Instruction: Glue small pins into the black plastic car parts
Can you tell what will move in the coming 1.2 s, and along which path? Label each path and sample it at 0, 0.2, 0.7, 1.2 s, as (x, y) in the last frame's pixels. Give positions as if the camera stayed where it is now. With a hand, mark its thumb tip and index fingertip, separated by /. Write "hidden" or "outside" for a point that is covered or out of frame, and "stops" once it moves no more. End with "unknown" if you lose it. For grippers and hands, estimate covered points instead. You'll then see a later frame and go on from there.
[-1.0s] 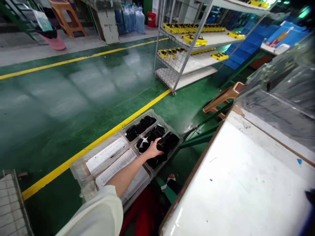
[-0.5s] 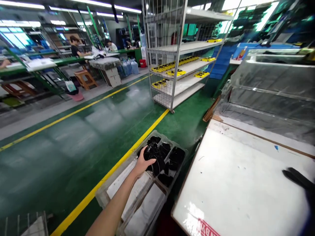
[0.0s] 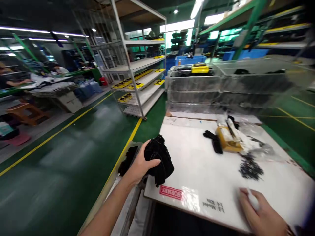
bunch of black plastic car parts: (159, 159) (190, 166) (217, 173) (217, 173)
small white glue bottle: (253, 199) (255, 203) (255, 204) (254, 208)
left hand: (160, 160)/(151, 141) (191, 167)/(180, 145) (224, 176)/(205, 150) (225, 171)/(207, 150)
right hand: (239, 195)/(244, 194) (244, 197)/(244, 193) (246, 197)/(241, 195) (250, 205)/(242, 199)

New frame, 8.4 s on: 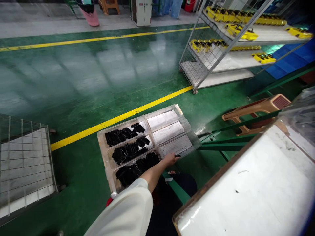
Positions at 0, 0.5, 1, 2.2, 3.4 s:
single black plastic car part: (177, 156) (159, 159) hidden hidden hidden
left hand: (179, 159)/(178, 156) (160, 162)/(159, 158) (140, 175)/(140, 170) outside outside

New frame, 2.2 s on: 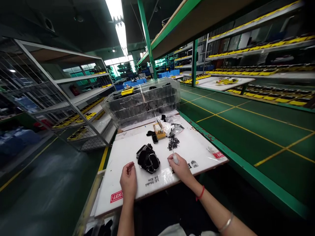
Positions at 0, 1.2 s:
small white glue bottle: (176, 159) (184, 159)
right hand: (170, 160)/(169, 161) (179, 163)/(179, 162)

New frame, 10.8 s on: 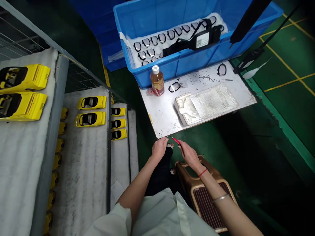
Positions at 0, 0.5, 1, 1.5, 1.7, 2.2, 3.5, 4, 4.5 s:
red utility knife: (178, 142) (177, 141) (177, 141) (176, 141) (176, 141) (176, 141) (230, 88) (235, 89) (235, 89)
right hand: (180, 147)/(176, 141) (180, 147)/(176, 140) (181, 146)/(177, 140) (182, 147)/(178, 140) (182, 147)/(178, 140) (182, 148)/(178, 140) (226, 90)/(230, 89) (234, 108)/(233, 106) unknown

